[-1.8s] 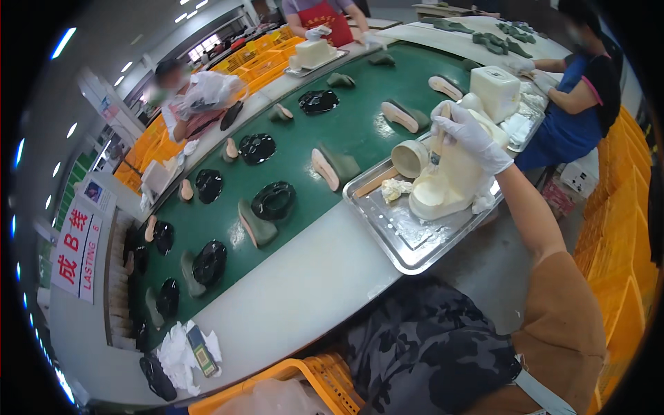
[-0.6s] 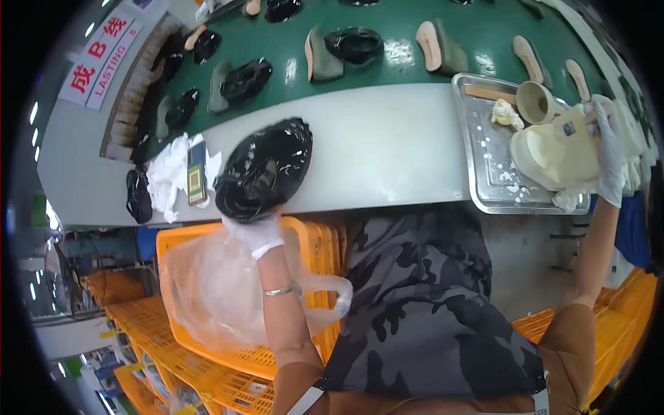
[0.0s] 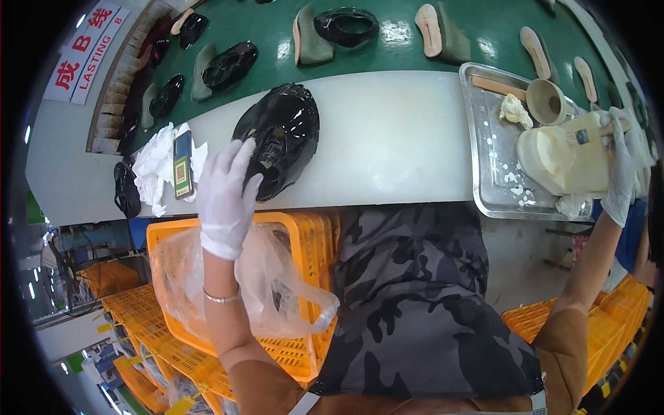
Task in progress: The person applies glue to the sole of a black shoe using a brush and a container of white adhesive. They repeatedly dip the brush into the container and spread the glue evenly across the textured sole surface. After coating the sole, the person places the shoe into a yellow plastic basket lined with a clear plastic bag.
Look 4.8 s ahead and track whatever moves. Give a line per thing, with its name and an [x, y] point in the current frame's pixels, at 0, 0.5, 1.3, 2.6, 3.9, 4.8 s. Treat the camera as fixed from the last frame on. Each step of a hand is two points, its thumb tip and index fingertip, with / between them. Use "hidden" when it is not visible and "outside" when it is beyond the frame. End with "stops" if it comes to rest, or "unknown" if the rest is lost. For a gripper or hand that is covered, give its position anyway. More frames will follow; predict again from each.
wooden-handled glue brush: [593, 133] [598, 134] [564, 163] [608, 174] [589, 204] [588, 209]
glossy black shoe upper: hidden [231, 138] [472, 136] [501, 188] [478, 149] [470, 146]
left hand: [251, 175]/[251, 142] [203, 174]/[204, 133] [462, 135]/[480, 113] [498, 178]/[510, 168] [474, 182]/[468, 123] [477, 163]/[479, 127]
right hand: [616, 121]/[611, 111] [618, 124]/[613, 112] [561, 167]/[564, 157] [608, 173]/[607, 163] [607, 195]/[607, 186] [590, 196]/[598, 188]

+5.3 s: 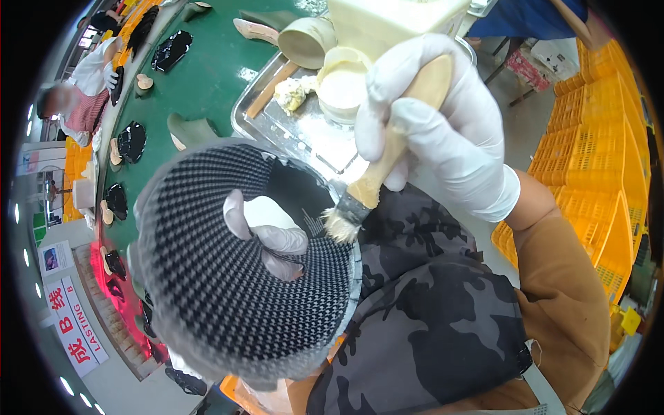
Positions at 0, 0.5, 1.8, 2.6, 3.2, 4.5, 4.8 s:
wooden-handled glue brush: [392, 145] [379, 124] [338, 12] [344, 8] [343, 9] [352, 78] [375, 57]
glossy black shoe upper: [247, 259] [244, 237] [188, 120] stops
glossy black shoe upper: hidden hidden hidden [203, 292] [206, 287] [225, 241] [284, 216]
left hand: [277, 206]/[239, 222] [266, 220]/[236, 231] [154, 146]/[145, 131] [196, 305]/[169, 271] [210, 320]/[197, 305] [222, 264]/[222, 233] [259, 227]/[274, 192]
right hand: [404, 95]/[388, 73] [376, 129]/[385, 84] outside outside outside [357, 79]/[347, 75] [388, 41]/[374, 36]

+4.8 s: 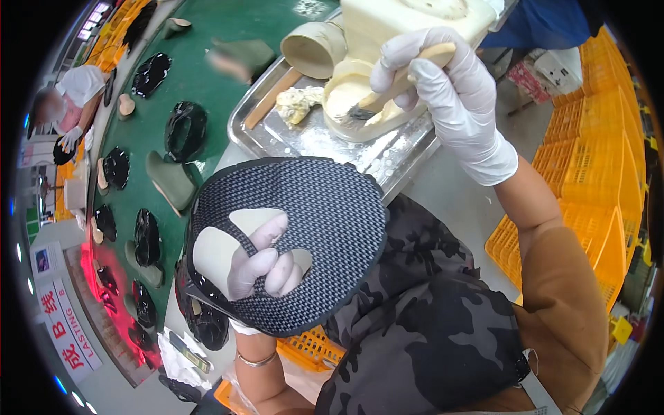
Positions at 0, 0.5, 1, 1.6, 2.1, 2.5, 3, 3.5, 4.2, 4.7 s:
wooden-handled glue brush: [396, 85] [416, 95] [417, 79] [430, 93] [458, 58] [416, 127] [394, 126] [402, 132] [385, 175] [416, 221]
glossy black shoe upper: [285, 244] [331, 225] [332, 229] [310, 231] [300, 218] [270, 211] [238, 198] [258, 199] [250, 251] [238, 293]
left hand: [259, 255]/[274, 217] [312, 232]/[336, 190] [311, 246]/[329, 197] [302, 247]/[294, 203] [310, 248]/[278, 202] [294, 234]/[254, 203] [274, 205]/[262, 189] [265, 196]/[257, 186] [238, 246]/[229, 232] [251, 261]/[243, 245]
right hand: [413, 69]/[396, 60] [373, 112]/[357, 79] [419, 80]/[398, 63] [441, 74]/[422, 68] [510, 41]/[479, 23] [448, 76]/[428, 73] [407, 93]/[404, 73] [391, 105]/[395, 85] [364, 188]/[373, 143] [408, 237]/[426, 186]

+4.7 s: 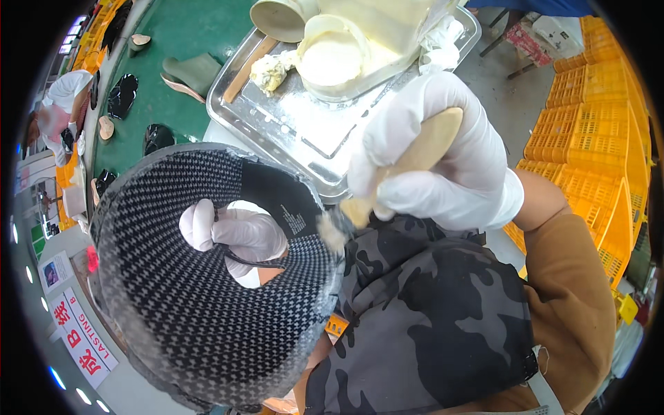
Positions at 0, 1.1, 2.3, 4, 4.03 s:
wooden-handled glue brush: [392, 176] outside outside outside outside
glossy black shoe upper: [218, 272] [182, 176] [203, 45] [183, 81] [183, 81]
glossy black shoe upper: hidden [186, 293] hidden [199, 291] [194, 294]
left hand: [231, 238]/[222, 222] [210, 185]/[225, 172] [194, 57]/[185, 60] [197, 331]/[183, 317] [196, 334]/[179, 320]
right hand: [383, 197]/[402, 132] outside outside outside outside

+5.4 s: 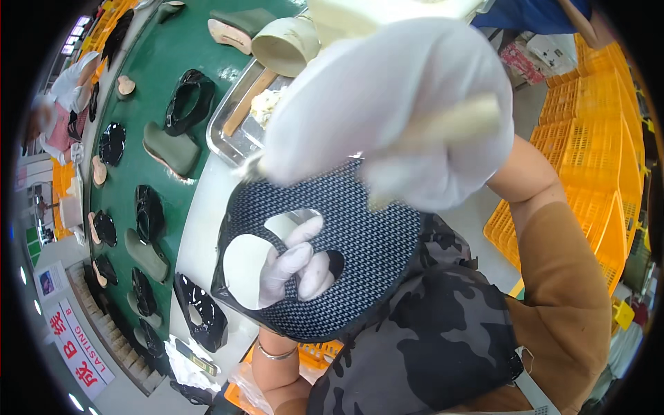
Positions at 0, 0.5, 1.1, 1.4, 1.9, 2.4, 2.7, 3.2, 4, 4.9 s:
wooden-handled glue brush: [373, 140] [381, 84] [426, 123] [459, 66] [415, 112] [380, 126] [372, 169] [384, 185] [396, 257] [328, 120]
glossy black shoe upper: [316, 252] [318, 243] [280, 230] [286, 207] [261, 199] [238, 216] [251, 205] [276, 222] [223, 283] [223, 204]
left hand: [295, 251]/[314, 213] [307, 251]/[318, 208] [281, 243]/[264, 214] [288, 243]/[259, 208] [261, 232]/[230, 218] [238, 247]/[229, 223] [237, 234]/[239, 206] [240, 227]/[233, 207] [215, 262]/[207, 236] [228, 222]/[211, 221]
right hand: [383, 149]/[319, 73] [360, 71]/[336, 58] [457, 110]/[424, 99] [512, 51]/[474, 30] [447, 42]/[418, 48] [408, 62]/[396, 52] [373, 126]/[368, 103] [372, 158]/[372, 127] [387, 269]/[406, 216] [326, 123]/[340, 80]

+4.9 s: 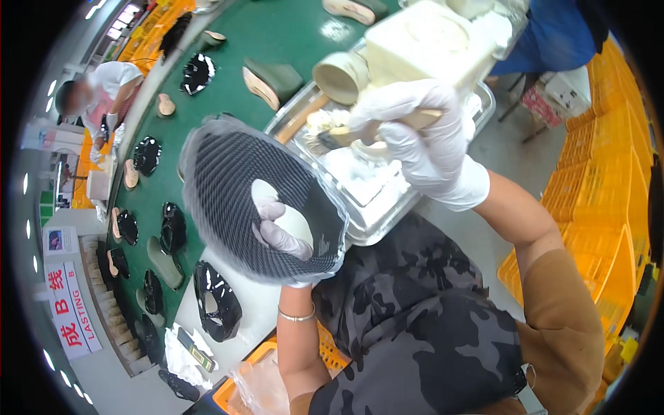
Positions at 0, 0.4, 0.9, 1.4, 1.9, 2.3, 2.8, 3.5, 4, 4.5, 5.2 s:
wooden-handled glue brush: [373, 129] [395, 43] [398, 52] [397, 50] [401, 55] [412, 53] [407, 58] [398, 58] stops
glossy black shoe upper: [265, 202] [241, 155] [271, 50] [276, 73] stops
left hand: [268, 216]/[254, 210] [242, 168]/[221, 142] [279, 52]/[258, 47] [258, 63]/[255, 59] [272, 158]/[269, 150] [277, 155]/[273, 150] [279, 159]/[269, 148] [287, 170]/[264, 155] stops
right hand: [372, 131]/[383, 104] outside/[395, 2] [397, 16]/[393, 23] [400, 13]/[396, 20] [409, 5]/[403, 13] [417, 1]/[410, 8] [411, 1]/[406, 8] [398, 8]/[396, 18] stops

